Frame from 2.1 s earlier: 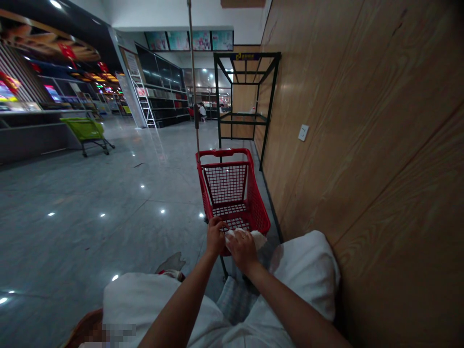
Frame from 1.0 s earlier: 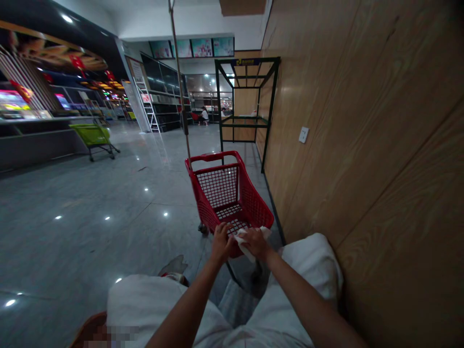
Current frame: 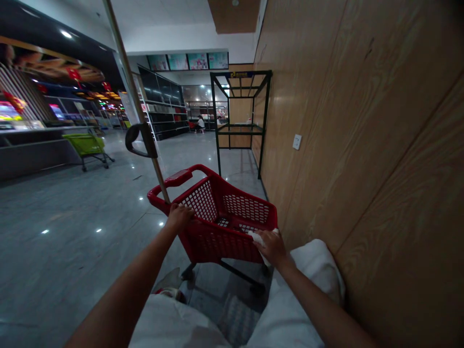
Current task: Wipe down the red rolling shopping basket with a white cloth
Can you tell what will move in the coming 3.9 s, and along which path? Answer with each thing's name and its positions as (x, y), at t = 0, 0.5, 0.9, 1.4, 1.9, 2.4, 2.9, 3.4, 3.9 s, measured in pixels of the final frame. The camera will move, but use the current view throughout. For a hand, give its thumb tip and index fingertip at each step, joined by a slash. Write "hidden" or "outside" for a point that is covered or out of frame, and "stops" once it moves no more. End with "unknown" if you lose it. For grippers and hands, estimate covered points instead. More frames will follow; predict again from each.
white cloth: (262, 243) (233, 235) (248, 237) (252, 224) (257, 229) (240, 227) (269, 230) (239, 227) (272, 229)
left hand: (198, 218)/(193, 218) (201, 218)/(196, 223) (202, 219)/(196, 222) (214, 218)/(208, 222) stops
right hand: (253, 240)/(254, 232) (216, 230)/(216, 221) (236, 232)/(236, 227) (236, 222)/(233, 218) (247, 224)/(247, 220) (228, 225)/(225, 217) (259, 226)/(256, 221) (225, 224)/(222, 217) (265, 226)/(261, 219)

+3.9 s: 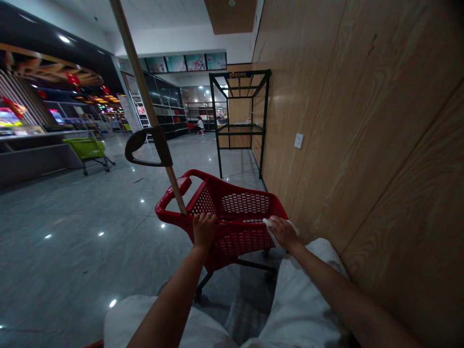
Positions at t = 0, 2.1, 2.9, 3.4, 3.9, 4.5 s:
red rolling shopping basket: (224, 218) hidden (247, 206) (239, 210) (233, 210) (227, 210)
white cloth: (278, 229) (255, 226) (254, 216) (257, 219) (242, 224) (258, 209)
right hand: (270, 226)/(265, 219) (244, 222)/(238, 216) (251, 217)/(245, 209) (258, 216)/(249, 208) (233, 206)/(229, 211) (233, 198)/(230, 200)

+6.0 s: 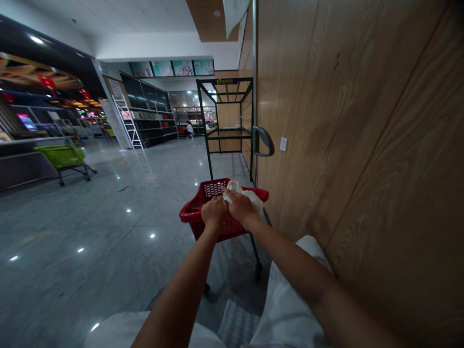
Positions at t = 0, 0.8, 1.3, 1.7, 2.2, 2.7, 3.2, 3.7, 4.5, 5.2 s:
red rolling shopping basket: (220, 210) (222, 211) (221, 211) (224, 211) (228, 209) (229, 209) (223, 210) (221, 217) (227, 220) (232, 220)
white cloth: (244, 195) (243, 197) (245, 198) (256, 194) (235, 202) (247, 193) (251, 193) (261, 195) (269, 205) (265, 204)
left hand: (223, 200)/(222, 202) (227, 201)/(225, 201) (225, 201)/(224, 203) (216, 206)/(214, 204) (205, 209)/(212, 211) (221, 212)/(223, 210) (245, 220)/(240, 206) (223, 219)/(221, 209) (205, 237)/(203, 225) (208, 242)/(204, 239)
right hand: (227, 199)/(222, 191) (235, 196)/(234, 196) (231, 199)/(230, 197) (252, 192)/(249, 193) (217, 208)/(215, 205) (241, 198)/(236, 199) (250, 195)/(245, 194) (261, 197)/(255, 196) (250, 208)/(250, 206) (256, 214)/(252, 211)

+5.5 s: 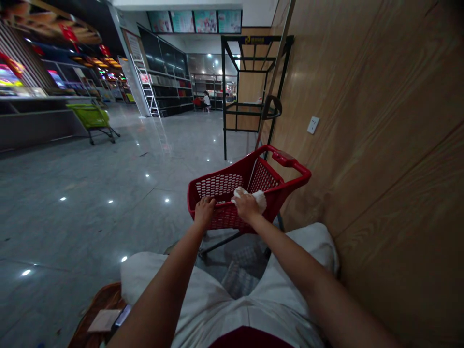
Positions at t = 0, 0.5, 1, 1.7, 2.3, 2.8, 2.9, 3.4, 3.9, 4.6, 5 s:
white cloth: (251, 199) (276, 188) (236, 204) (264, 193) (270, 194) (241, 203) (244, 201) (270, 198) (242, 206) (266, 198) (251, 199)
right hand: (236, 202)/(233, 198) (262, 189)/(263, 189) (217, 205)/(216, 203) (246, 194)/(246, 193) (262, 184)/(263, 184) (224, 200)/(226, 201) (228, 199)/(230, 200) (253, 190)/(254, 192) (234, 196)/(236, 191) (258, 196)/(257, 192) (238, 200)/(237, 198)

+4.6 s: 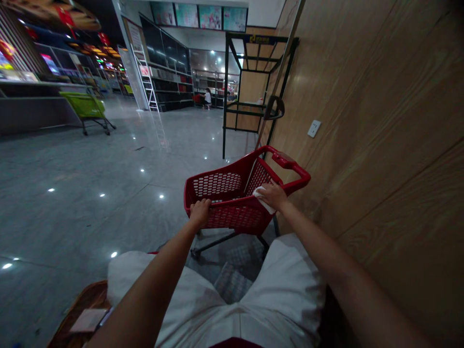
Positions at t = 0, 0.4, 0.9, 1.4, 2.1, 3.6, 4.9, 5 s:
white cloth: (264, 199) (248, 200) (264, 195) (231, 203) (237, 201) (243, 206) (260, 218) (258, 218)
left hand: (213, 208)/(211, 206) (214, 208)/(212, 205) (214, 208)/(212, 206) (217, 209)/(215, 206) (216, 209)/(214, 207) (234, 224)/(231, 215) (231, 223)/(228, 221) (231, 224)/(228, 221)
right hand: (255, 197)/(254, 193) (235, 200)/(234, 198) (258, 196)/(256, 193) (222, 205)/(219, 202) (230, 204)/(226, 202) (244, 208)/(237, 205) (259, 222)/(250, 213) (262, 231)/(250, 217)

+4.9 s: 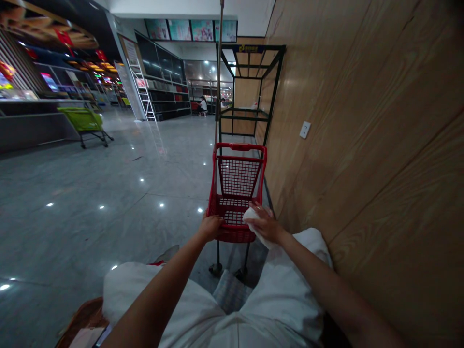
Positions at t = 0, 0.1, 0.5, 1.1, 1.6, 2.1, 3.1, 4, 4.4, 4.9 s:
white cloth: (256, 222) (255, 223) (251, 220) (255, 226) (246, 227) (235, 230) (256, 230) (244, 226) (245, 227) (229, 225)
left hand: (228, 230)/(225, 228) (228, 231)/(225, 228) (228, 232)/(224, 230) (230, 232)/(226, 227) (229, 232)/(226, 227) (226, 231)/(224, 227) (221, 230)/(228, 219) (225, 230)/(230, 209) stops
right hand: (256, 227)/(246, 218) (259, 236)/(247, 222) (246, 232)/(233, 227) (254, 222)/(249, 216) (248, 240)/(246, 221) (234, 233)/(233, 222) (256, 230)/(251, 221) (245, 230)/(241, 221) (249, 232)/(243, 223) (231, 231)/(227, 222)

